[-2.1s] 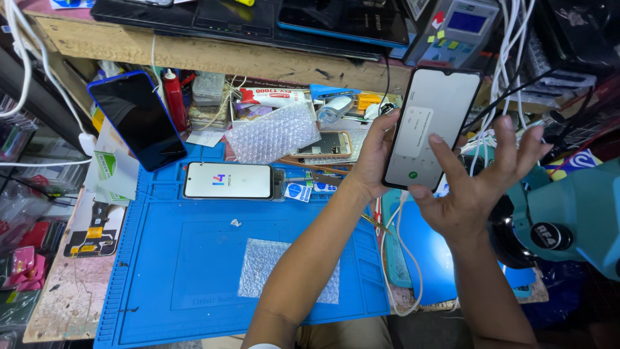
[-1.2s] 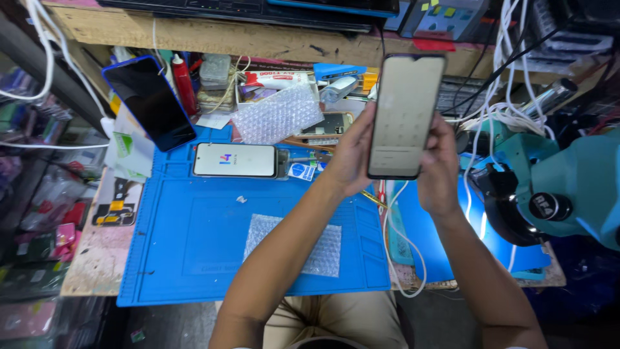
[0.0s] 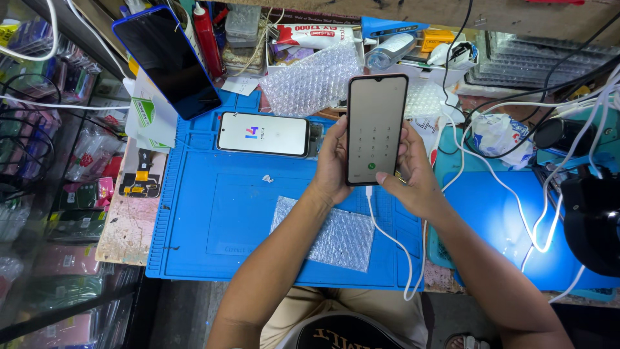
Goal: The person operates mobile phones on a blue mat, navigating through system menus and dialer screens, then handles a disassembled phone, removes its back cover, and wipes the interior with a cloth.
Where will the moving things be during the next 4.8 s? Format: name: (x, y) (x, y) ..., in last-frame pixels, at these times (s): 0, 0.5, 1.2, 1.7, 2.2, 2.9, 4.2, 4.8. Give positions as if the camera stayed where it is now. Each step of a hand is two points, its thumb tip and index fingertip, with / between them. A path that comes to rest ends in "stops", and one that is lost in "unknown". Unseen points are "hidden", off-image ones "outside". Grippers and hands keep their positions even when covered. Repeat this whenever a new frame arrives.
pink smartphone: (376, 130) (368, 127) (369, 126) (365, 125) (363, 125) (368, 128) (396, 149) (418, 139)
left hand: (342, 117)/(388, 117) (335, 117)/(385, 113) (335, 116)/(385, 111) (330, 117)/(382, 111) (329, 116)/(380, 110) (334, 117)/(384, 111) (366, 133)/(381, 123) (371, 132)/(391, 118)
right hand: (380, 176)/(397, 118) (388, 173)/(393, 147) (393, 170)/(385, 154) (376, 184)/(362, 170) (377, 183)/(365, 170) (382, 180)/(375, 164) (432, 135)/(374, 140) (460, 132)/(393, 128)

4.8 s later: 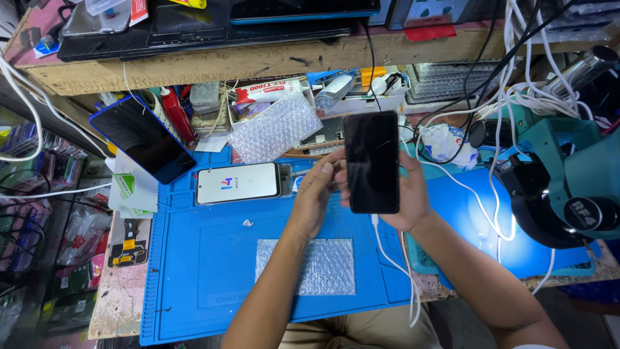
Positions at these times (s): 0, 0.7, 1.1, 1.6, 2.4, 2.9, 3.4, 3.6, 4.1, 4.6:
pink smartphone: (372, 162) (403, 145) (411, 145) (412, 142) (418, 138) (415, 142) (412, 146) (408, 146) (448, 127) (438, 257)
white charging cable: (413, 281) (413, 281) (413, 281) (413, 281) (395, 267) (394, 268) (394, 270) (394, 269) (365, 257) (365, 257)
left hand: (329, 164)/(346, 149) (354, 179)/(361, 162) (359, 182)/(363, 161) (357, 181)/(360, 161) (387, 203)/(383, 194) (388, 202)/(383, 197) (390, 203)/(381, 205) (391, 204)/(379, 206) (372, 179)/(362, 147) (291, 262)/(291, 237)
right hand: (404, 149)/(350, 157) (440, 137)/(383, 130) (447, 142)/(383, 143) (446, 141)/(386, 132) (456, 140)/(394, 126) (450, 143)/(388, 127) (446, 144)/(388, 130) (442, 145)/(385, 132) (459, 132)/(431, 133) (432, 242)/(417, 258)

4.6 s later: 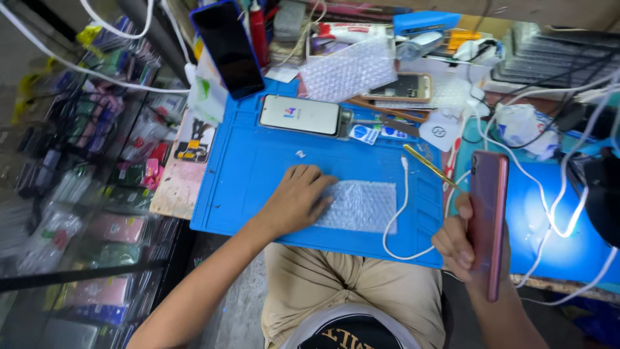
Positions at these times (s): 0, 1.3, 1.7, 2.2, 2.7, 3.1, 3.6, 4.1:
pink smartphone: (487, 223) (428, 222) (423, 229) (425, 226) (427, 227) (427, 227) (423, 227) (418, 221)
phone with white MIUI 14 screen: (300, 115) (300, 115) (308, 123) (306, 103) (290, 100) (252, 138) stops
left hand: (331, 202)/(337, 179) (358, 237)/(363, 208) (298, 146)/(321, 100) (302, 130)/(313, 87) (290, 129)/(293, 79) (266, 160)/(241, 110) (332, 119)/(333, 117) (333, 117)/(337, 116)
right hand: (483, 209)/(465, 219) (444, 216)/(430, 215) (418, 226)/(419, 208) (419, 225)/(420, 208) (425, 226)/(426, 211) (422, 224)/(425, 207) (418, 222)/(420, 209) (414, 217)/(414, 205)

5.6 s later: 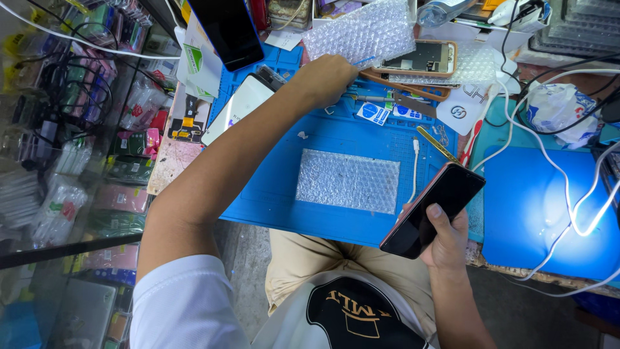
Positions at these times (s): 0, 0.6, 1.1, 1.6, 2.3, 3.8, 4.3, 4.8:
pink smartphone: (432, 210) (433, 220) (426, 218) (416, 212) (407, 210) (439, 198) (419, 200) (399, 201)
metal SIM ejector pin: hidden (442, 184) (434, 185) hidden hidden (316, 103) stops
left hand: (341, 85)/(343, 83) (434, 183)/(438, 181) (424, 182)/(426, 180) (400, 183)/(403, 181) (341, 114)/(347, 105) (288, 174)/(287, 160) (279, 172)/(279, 163) (377, 169)/(377, 169)
right hand: (430, 206)/(427, 196) (449, 207)/(435, 170) (443, 205)/(420, 169) (412, 205)/(427, 173) (405, 201)/(420, 173) (429, 215)/(444, 186) unknown

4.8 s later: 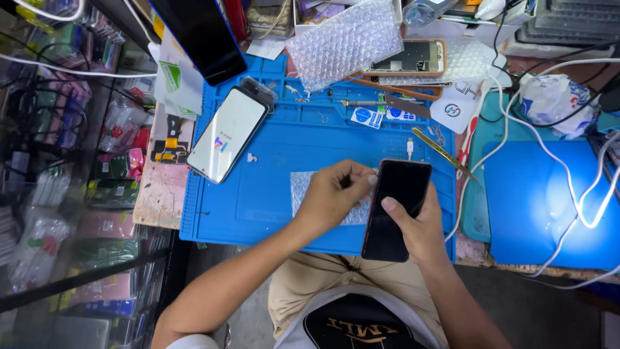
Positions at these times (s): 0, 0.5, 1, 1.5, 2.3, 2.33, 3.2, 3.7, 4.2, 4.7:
pink smartphone: (396, 209) (315, 219) (378, 207) (383, 206) (356, 203) (346, 202) (318, 145) (330, 150) (330, 152) (347, 163)
SIM card tray: (373, 174) (358, 174) (344, 173) (317, 118) stops
left hand: (372, 179)/(372, 179) (262, 207)/(263, 197) (334, 169)/(341, 163) (310, 110)/(312, 104) (327, 197)/(357, 175) (328, 188)/(355, 177) (342, 138)/(300, 104) (359, 145)/(305, 108) (362, 150)/(305, 111) (367, 167)/(314, 121)
right hand: (387, 199)/(404, 173) (303, 223)/(312, 181) (364, 198)/(379, 172) (373, 193)/(381, 171) (353, 219)/(365, 209) (344, 228)/(362, 213) (349, 196)/(338, 174) (356, 197)/(349, 179) (355, 186)/(350, 176) (375, 138)/(364, 122)

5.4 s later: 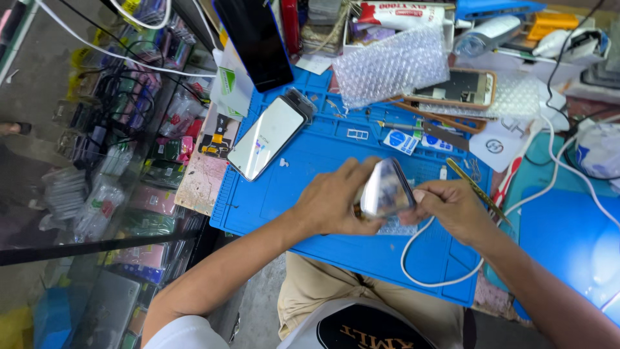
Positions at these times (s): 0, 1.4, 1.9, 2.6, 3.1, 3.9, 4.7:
pink smartphone: (387, 192) (368, 203) (381, 164) (378, 157) (383, 166) (398, 173) (361, 151)
blue-edged smartphone: (254, 39) (254, 39) (242, 22) (244, 39) stops
left hand: (379, 224)/(375, 155) (353, 222)/(387, 200) (288, 29)/(203, 17) (345, 119)/(276, 93) (395, 191)/(333, 141) (400, 221)/(356, 147) (387, 174)/(323, 121)
right hand: (418, 192)/(406, 198) (412, 234)/(390, 221) (421, 201)/(407, 178) (415, 200)/(403, 175) (409, 192)/(399, 181) (427, 179)/(422, 151) (397, 211)/(391, 184)

